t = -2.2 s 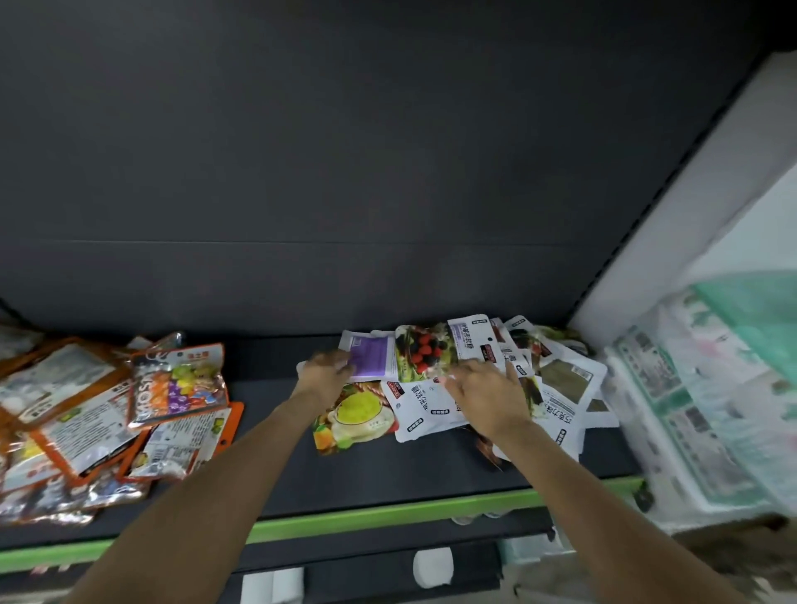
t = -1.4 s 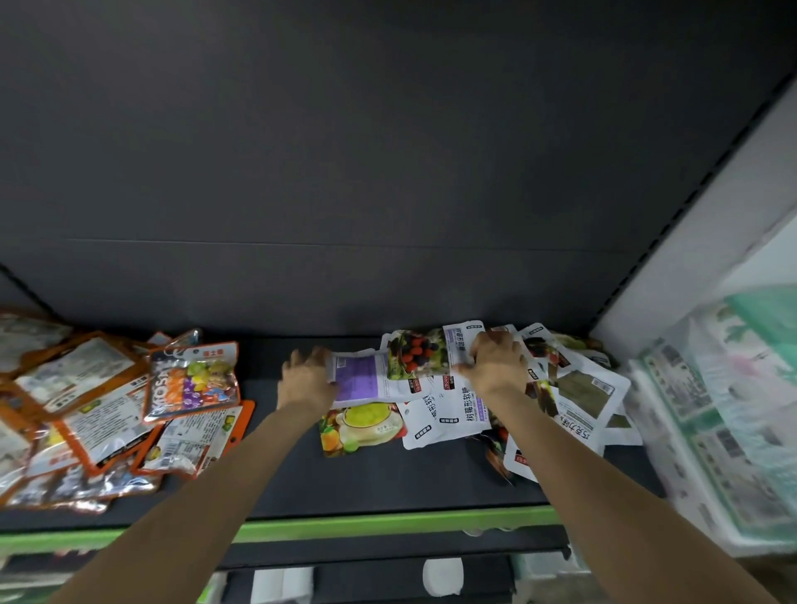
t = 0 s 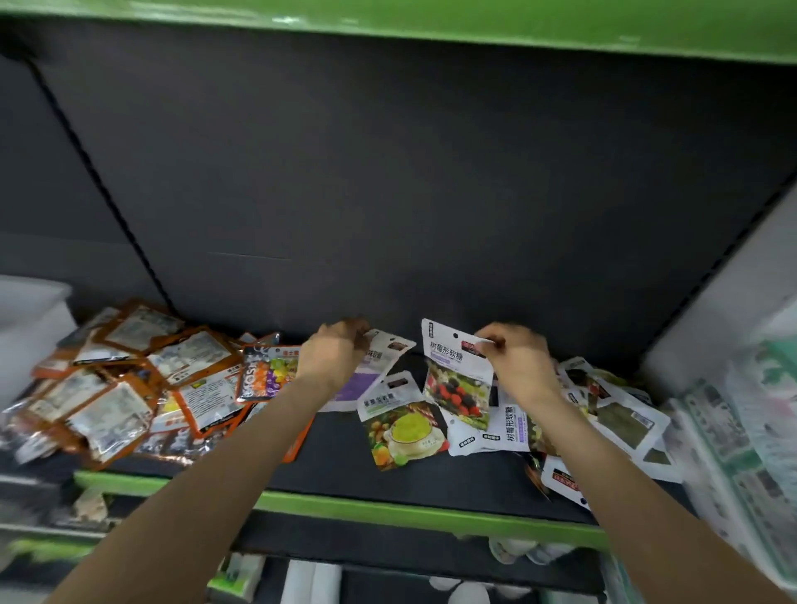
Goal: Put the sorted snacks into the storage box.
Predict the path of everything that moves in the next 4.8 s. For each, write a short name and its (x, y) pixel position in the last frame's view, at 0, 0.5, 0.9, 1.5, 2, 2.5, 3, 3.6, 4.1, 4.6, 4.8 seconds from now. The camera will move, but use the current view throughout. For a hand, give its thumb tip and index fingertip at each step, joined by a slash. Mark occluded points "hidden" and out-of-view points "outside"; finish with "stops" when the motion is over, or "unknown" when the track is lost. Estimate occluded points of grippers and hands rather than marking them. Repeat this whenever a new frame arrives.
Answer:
white candy pouch with purple panel: (364, 371) (130, 377) outside outside outside outside outside outside outside stops
candy pouch with berry picture: (457, 372) (260, 356) outside outside outside outside outside outside outside stops
left hand: (365, 333)/(366, 325) (82, 322)/(83, 336) outside outside outside outside outside outside outside outside outside
right hand: (479, 341)/(473, 340) (274, 316)/(265, 315) outside outside outside outside outside outside outside outside outside

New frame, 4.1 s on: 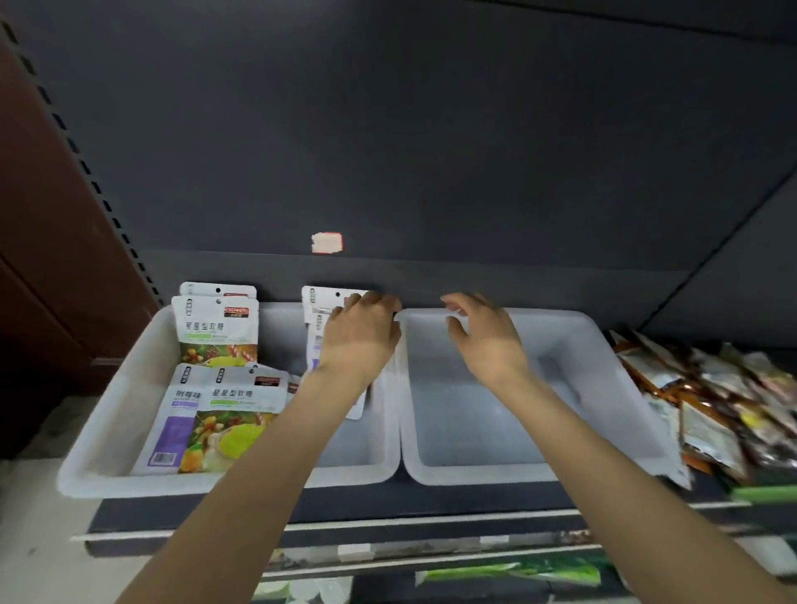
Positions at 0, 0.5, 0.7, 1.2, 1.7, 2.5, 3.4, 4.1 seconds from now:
left hand: (391, 313)/(394, 299) (758, 401)/(758, 390) outside outside outside outside outside outside
right hand: (453, 315)/(444, 298) outside outside outside outside outside outside outside

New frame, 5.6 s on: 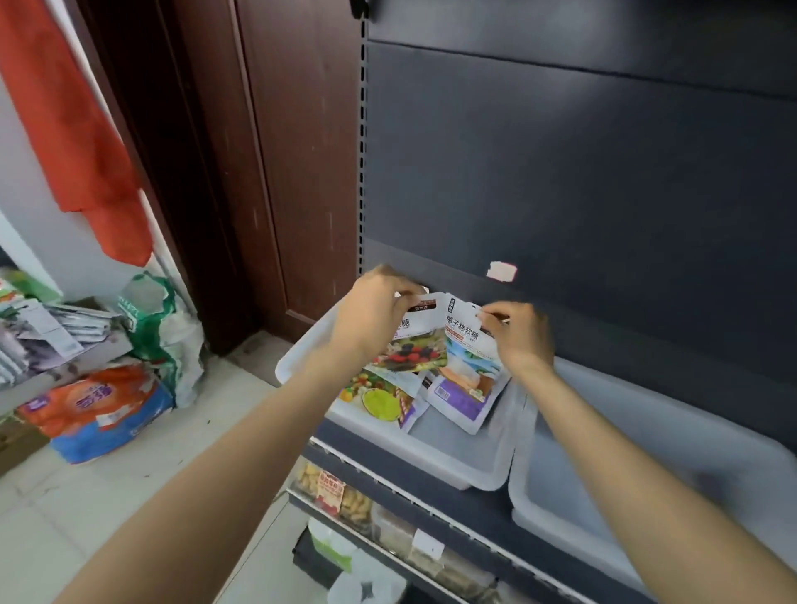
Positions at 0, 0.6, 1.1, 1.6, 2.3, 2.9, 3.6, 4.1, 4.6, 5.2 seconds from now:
second candy pouch with berry picture: (413, 334) (468, 389) (461, 391) (480, 366) stops
candy pouch with blue beach picture: (471, 349) (495, 355) (480, 346) stops
left hand: (409, 292)/(420, 291) (487, 353)/(495, 352) (454, 359)/(472, 327) (540, 378)/(552, 368) outside outside outside outside outside outside
right hand: (483, 311)/(478, 313) (506, 348)/(498, 342) (511, 362)/(515, 346) (598, 433)/(602, 411) outside unknown

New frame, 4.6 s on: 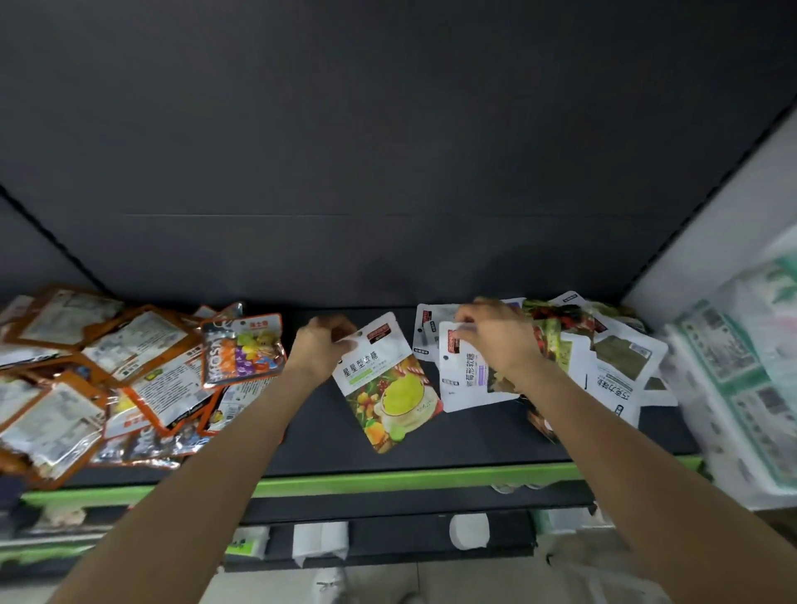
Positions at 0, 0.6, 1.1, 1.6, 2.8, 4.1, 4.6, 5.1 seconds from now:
candy pouch with yellow-green cup picture: (386, 381) (273, 362) outside outside outside outside hidden hidden
third candy pouch with berry picture: (486, 366) (366, 307) outside outside outside hidden hidden hidden
left hand: (352, 338)/(353, 333) (256, 294)/(262, 291) outside outside outside outside outside (110, 457)/(141, 448)
right hand: (454, 323)/(458, 319) (383, 273)/(386, 280) outside outside outside outside outside (171, 552)/(201, 521)

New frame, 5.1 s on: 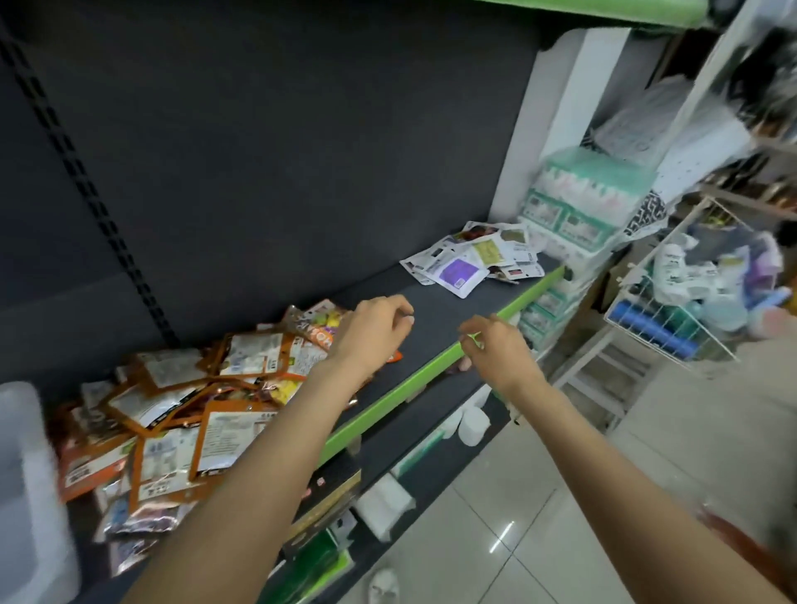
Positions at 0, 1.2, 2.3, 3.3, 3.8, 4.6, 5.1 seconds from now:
second white pouch with purple panel: (457, 270) (459, 269) (453, 290) (456, 296) (465, 273) (330, 352) outside
white pouch with olive-yellow panel: (489, 252) (489, 252) (477, 250) (493, 248) (494, 236) (376, 295) outside
left hand: (408, 316)/(410, 313) (465, 271)/(428, 248) (423, 282)/(413, 279) (441, 292)/(415, 281) (438, 255)/(434, 249) (289, 327)/(298, 314) outside
right hand: (465, 334)/(457, 330) (487, 252)/(475, 234) (455, 267)/(437, 242) (458, 237)/(458, 240) (465, 220)/(464, 223) (340, 258)/(338, 263) outside

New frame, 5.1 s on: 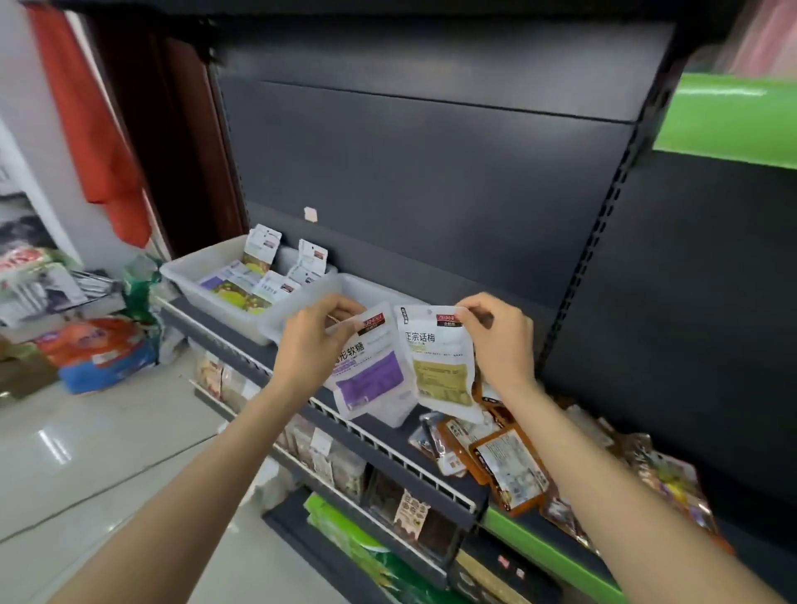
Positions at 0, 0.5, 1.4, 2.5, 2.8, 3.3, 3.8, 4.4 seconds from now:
second white pouch with purple panel: (367, 364) (266, 272) (244, 292) hidden hidden hidden hidden hidden
white pouch with olive-yellow panel: (440, 361) (328, 274) (260, 245) (246, 286) (248, 291) (248, 291) hidden hidden
left hand: (359, 319)/(366, 317) (261, 241)/(261, 238) (255, 269)/(261, 268) (249, 273)/(260, 257) (264, 258)/(277, 250) (393, 344)/(408, 339) (684, 544)/(700, 546) outside
right hand: (461, 309)/(455, 314) (345, 241)/(341, 246) (294, 228)/(285, 228) (276, 279)/(285, 267) (294, 272)/(306, 264) (421, 371)/(436, 369) outside outside

